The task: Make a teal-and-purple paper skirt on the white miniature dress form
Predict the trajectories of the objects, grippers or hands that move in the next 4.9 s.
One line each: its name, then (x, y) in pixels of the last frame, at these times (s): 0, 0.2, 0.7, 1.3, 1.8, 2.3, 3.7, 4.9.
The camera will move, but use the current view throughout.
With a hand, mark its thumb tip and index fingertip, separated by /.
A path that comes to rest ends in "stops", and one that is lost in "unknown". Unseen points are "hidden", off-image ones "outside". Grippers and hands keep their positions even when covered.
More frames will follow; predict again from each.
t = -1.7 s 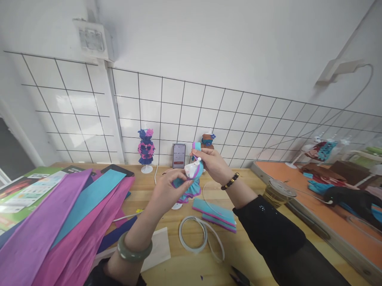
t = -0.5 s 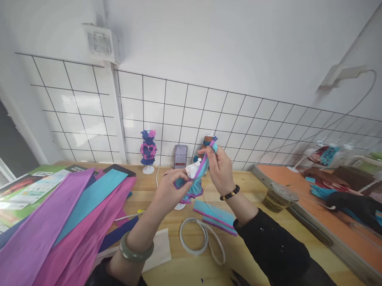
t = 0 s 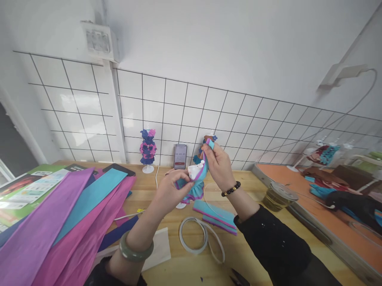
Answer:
white miniature dress form with teal-and-purple skirt: (193, 186) (194, 187) (198, 191) (197, 192) (195, 190) (192, 187) (189, 184) (188, 184)
teal paper strip with purple edge: (205, 163) (203, 165) (209, 183) (209, 183) (206, 181) (204, 176) (198, 172) (197, 171)
left hand: (193, 183)/(190, 186) (195, 185)/(192, 186) (198, 190)/(194, 169) (199, 189)/(199, 175) (197, 187)/(194, 177) (193, 185)/(193, 175) (190, 180)/(191, 175) (187, 179)/(187, 173)
right hand: (205, 146)/(202, 152) (196, 153)/(196, 161) (191, 172)/(186, 172) (192, 175)/(185, 161) (197, 157)/(192, 153) (195, 184)/(194, 168) (194, 183)/(194, 158) (192, 183)/(195, 157)

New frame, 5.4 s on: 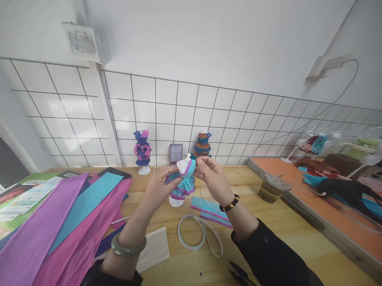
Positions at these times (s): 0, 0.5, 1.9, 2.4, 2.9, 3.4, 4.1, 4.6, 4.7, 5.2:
white miniature dress form with teal-and-purple skirt: (183, 182) (182, 183) (178, 184) (174, 178) (171, 179) (173, 189) (220, 266) outside outside outside
teal paper strip with purple edge: (190, 168) (188, 169) (185, 174) (182, 169) (177, 170) (177, 175) (235, 234) (260, 271) (256, 268) (255, 268)
left hand: (181, 178)/(181, 171) (185, 180)/(185, 167) (179, 171)/(178, 163) (179, 169)/(175, 166) (173, 166)/(170, 167) (173, 166)/(173, 167) (229, 214)/(220, 214) (260, 253)/(246, 246) (258, 250)/(245, 244) (254, 248)/(244, 244)
right hand: (198, 159)/(196, 162) (196, 163)/(196, 167) (187, 184)/(192, 189) (176, 182)/(182, 187) (175, 183)/(175, 185) (182, 178)/(189, 171) (250, 248)/(246, 251) outside outside outside

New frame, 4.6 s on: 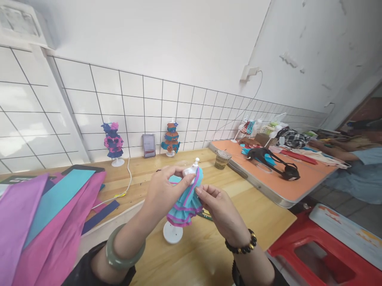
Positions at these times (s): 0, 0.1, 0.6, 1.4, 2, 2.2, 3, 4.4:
teal paper strip with purple edge: (194, 184) (193, 185) (193, 184) (194, 186) (219, 180) (220, 174) (223, 183) (193, 190)
right hand: (197, 188)/(200, 201) (195, 190)/(198, 203) (191, 191)/(193, 201) (194, 191)/(197, 201) (222, 181)/(216, 182) (226, 175)/(222, 176) (233, 187)/(234, 194) (185, 200)/(189, 211)

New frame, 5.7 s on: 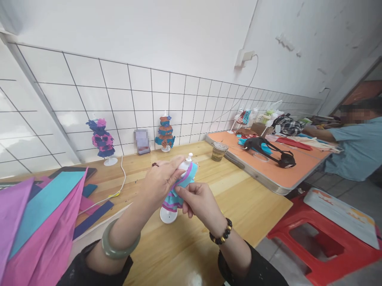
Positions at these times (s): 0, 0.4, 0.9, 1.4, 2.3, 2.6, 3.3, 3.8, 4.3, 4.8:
teal paper strip with purple edge: (187, 176) (188, 173) (191, 172) (193, 172) (194, 171) (195, 172) (192, 171) (189, 169) (183, 167) (183, 169)
left hand: (181, 170)/(186, 157) (184, 179)/(185, 155) (184, 181)/(181, 149) (183, 182)/(181, 150) (181, 181)/(180, 153) (180, 181)/(181, 153) (180, 179)/(179, 152) (175, 179)/(176, 152) (178, 177)/(171, 147) (178, 177)/(171, 148)
right hand: (175, 186)/(185, 203) (175, 186)/(185, 204) (188, 181)/(196, 161) (187, 179)/(191, 161) (186, 179)/(193, 159) (184, 180)/(198, 156) (181, 179)/(197, 154) (178, 177)/(192, 154) (175, 182)/(188, 155) (190, 163)/(193, 178)

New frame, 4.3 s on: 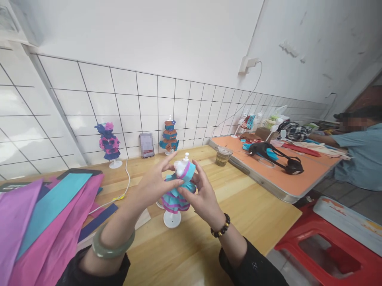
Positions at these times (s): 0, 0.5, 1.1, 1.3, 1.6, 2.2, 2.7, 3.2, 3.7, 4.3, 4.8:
white miniature dress form with teal-and-purple skirt: (177, 192) (180, 192) (179, 193) (179, 193) (174, 188) (141, 163) (146, 166) (146, 166) (147, 165) (143, 162) (143, 166)
teal paper strip with purple edge: (189, 172) (189, 173) (188, 174) (189, 174) (180, 168) (141, 144) (147, 149) (148, 149) (148, 148) (146, 147) (147, 150)
left hand: (184, 181)/(177, 151) (184, 182)/(177, 152) (183, 182)/(187, 170) (182, 181)/(187, 171) (175, 176)/(177, 167) (141, 153)/(136, 146) (145, 157)/(128, 140) (146, 159)/(127, 139) (148, 159)/(128, 139) (143, 157)/(126, 139) (144, 160)/(129, 140)
right hand: (181, 186)/(194, 160) (197, 168)/(199, 182) (193, 173)/(194, 182) (194, 173)/(194, 182) (205, 175)/(201, 182) (196, 209)/(195, 213) (188, 219)/(185, 226) stops

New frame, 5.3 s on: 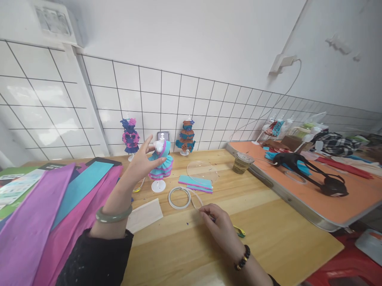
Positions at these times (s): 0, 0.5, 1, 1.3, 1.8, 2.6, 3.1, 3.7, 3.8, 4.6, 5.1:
teal paper strip with purple edge: (166, 148) (167, 148) (168, 149) (169, 150) (168, 151) (166, 152) (162, 154) (159, 153) (159, 153) (159, 150) (169, 157)
left hand: (165, 158)/(152, 135) (166, 155)/(157, 137) (166, 154)/(164, 144) (165, 151)/(165, 145) (166, 151)/(164, 146) (163, 150)/(163, 145) (160, 146)/(160, 138) (161, 160)/(153, 138) (158, 161)/(152, 139) (158, 157)/(150, 142) (162, 160)/(152, 142)
right hand: (203, 211)/(199, 214) (184, 155)/(183, 161) (171, 141)/(174, 150) (171, 142)/(174, 151) (171, 144)/(172, 152) (171, 145)/(171, 151) (174, 152)/(173, 157) (200, 188)/(199, 192) (206, 194)/(205, 198) (236, 225)/(234, 228) (238, 227)/(236, 231)

